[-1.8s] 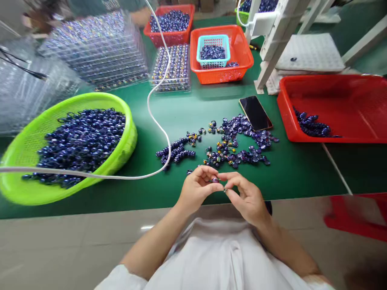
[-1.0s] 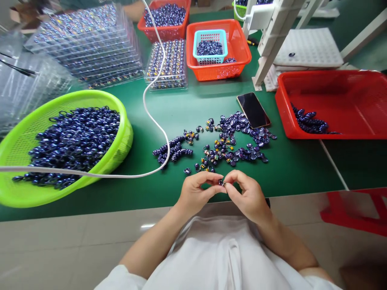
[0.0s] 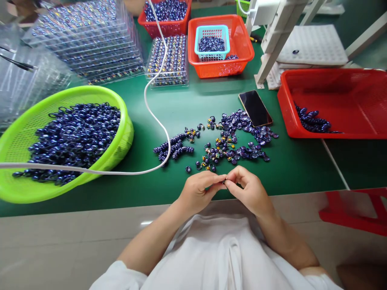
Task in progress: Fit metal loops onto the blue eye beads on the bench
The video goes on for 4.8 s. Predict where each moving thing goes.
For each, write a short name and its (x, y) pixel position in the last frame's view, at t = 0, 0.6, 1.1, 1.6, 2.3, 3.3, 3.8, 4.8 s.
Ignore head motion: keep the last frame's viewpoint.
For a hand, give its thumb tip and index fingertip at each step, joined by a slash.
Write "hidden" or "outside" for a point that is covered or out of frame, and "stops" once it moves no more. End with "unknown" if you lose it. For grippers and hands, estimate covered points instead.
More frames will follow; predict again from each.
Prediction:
left hand: (224, 185)/(231, 180) (223, 178)/(222, 175) (223, 181)/(224, 180) (225, 183)/(228, 176) (219, 175)/(220, 174) (223, 176)/(223, 172) (223, 182)/(226, 178) (225, 184)/(227, 183)
right hand: (227, 181)/(229, 183) (233, 180)/(232, 177) (227, 186)/(224, 186) (228, 179)/(229, 183) (227, 188)/(229, 187) (231, 190)/(224, 189) (232, 184)/(228, 182) (230, 182)/(227, 183)

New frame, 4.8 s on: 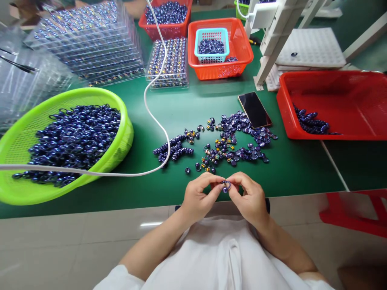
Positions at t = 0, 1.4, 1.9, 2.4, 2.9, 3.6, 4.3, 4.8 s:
blue eye bead with metal loop: (226, 188) (228, 183) (224, 184) (219, 180) (218, 182) (221, 180) (226, 182) (224, 187)
left hand: (224, 185)/(226, 184) (227, 180)/(228, 178) (225, 181)/(224, 179) (219, 178)/(218, 175) (219, 178)/(218, 175) (220, 178)/(220, 173) (221, 185)/(226, 179) (220, 187)/(225, 184)
right hand: (230, 184)/(227, 185) (251, 173)/(252, 178) (232, 178)/(231, 179) (228, 181)/(223, 176) (225, 186)/(228, 186) (226, 182)/(224, 180) (227, 181)/(226, 178) (224, 183)/(220, 180)

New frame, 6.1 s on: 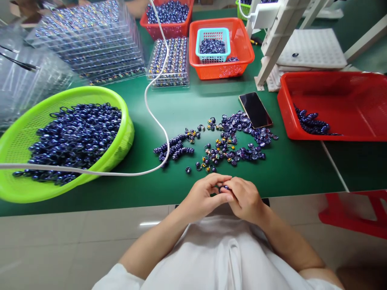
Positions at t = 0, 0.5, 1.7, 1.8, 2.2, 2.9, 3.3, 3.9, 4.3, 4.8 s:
small metal loop: hidden hidden hidden hidden (215, 174) (220, 181) (220, 182) (219, 184) (221, 184) (223, 184)
left hand: (233, 198)/(233, 179) (231, 196)/(231, 182) (92, 136)/(61, 120) (139, 149)/(125, 135) (215, 180)/(217, 171) (224, 183)/(219, 178) (222, 178)/(215, 175) (208, 183)/(208, 178) (191, 170)/(191, 169) (189, 170)/(190, 168)
right hand: (226, 191)/(223, 190) (225, 192)/(220, 190) (220, 171)/(216, 166) (214, 172)/(210, 168) (220, 177)/(217, 174) (226, 186)/(221, 181) (223, 189)/(224, 187) (226, 186)/(224, 186) (227, 185)/(226, 187) (228, 184)/(228, 187)

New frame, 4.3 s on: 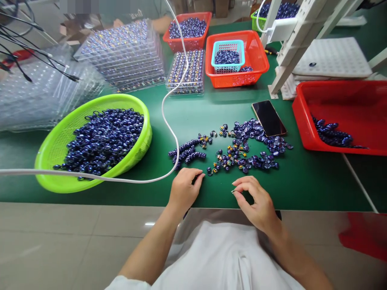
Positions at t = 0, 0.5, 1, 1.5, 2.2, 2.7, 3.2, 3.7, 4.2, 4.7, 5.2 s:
blue eye bead: (201, 174) (201, 174) (227, 181) (227, 181) (234, 189) (235, 189) (235, 189) (230, 187) (228, 191) (233, 187) (235, 188)
left hand: (202, 174)/(203, 173) (200, 174)/(202, 172) (230, 184)/(226, 179) (231, 185)/(233, 177) (232, 192)/(239, 184) (232, 191)/(239, 186) (231, 192)/(241, 184) (230, 186)/(233, 180) (230, 187)/(230, 185) (233, 188)/(236, 182) (235, 192)/(239, 184)
right hand: (239, 192)/(238, 194) (240, 192)/(240, 195) (236, 194)/(236, 196) (237, 197)/(234, 197) (239, 188)/(238, 192) (239, 189)/(239, 192) (237, 187)/(240, 190) (235, 186)/(232, 181) (237, 196)/(235, 191) (240, 191)/(235, 190) (239, 187)/(241, 191)

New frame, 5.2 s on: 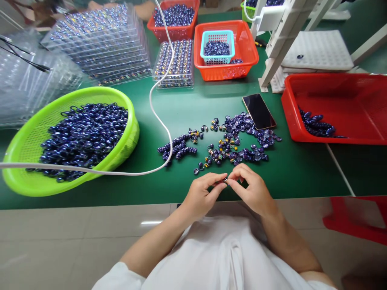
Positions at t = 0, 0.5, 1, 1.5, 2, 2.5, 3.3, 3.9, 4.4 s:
blue eye bead: (226, 181) (221, 187) (226, 185) (225, 187) (223, 185) (225, 186) (229, 185) (219, 174) (223, 181)
left hand: (226, 184)/(230, 177) (223, 180)/(224, 180) (224, 181)/(225, 177) (224, 185)/(229, 179) (222, 186)/(229, 179) (225, 185)/(226, 180) (227, 183)/(229, 181) (222, 174)/(221, 172) (224, 180)/(224, 175)
right hand: (230, 180)/(231, 183) (237, 185)/(225, 182) (233, 188)/(227, 185) (232, 186)/(226, 182) (231, 186)/(226, 182) (231, 184)/(229, 184) (251, 172)/(248, 166) (257, 172)/(252, 166) (231, 184)/(228, 180)

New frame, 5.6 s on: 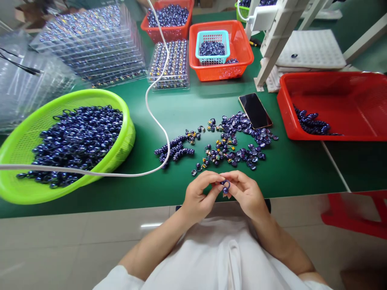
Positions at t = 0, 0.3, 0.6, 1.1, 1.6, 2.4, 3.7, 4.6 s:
blue eye bead: (226, 188) (226, 182) (226, 180) (226, 183) (224, 189) (221, 187) (202, 194) (59, 144)
left hand: (222, 186)/(226, 183) (221, 187)/(224, 176) (223, 186)/(223, 183) (226, 190)/(223, 179) (231, 198)/(229, 183) (221, 194)/(220, 181) (206, 191)/(207, 192) (65, 153)/(52, 144)
right hand: (226, 184)/(221, 178) (229, 182)/(225, 177) (230, 183)/(225, 178) (227, 186)/(224, 182) (227, 191)/(224, 191) (221, 189)/(218, 188) (204, 191)/(199, 188) (232, 160)/(232, 156)

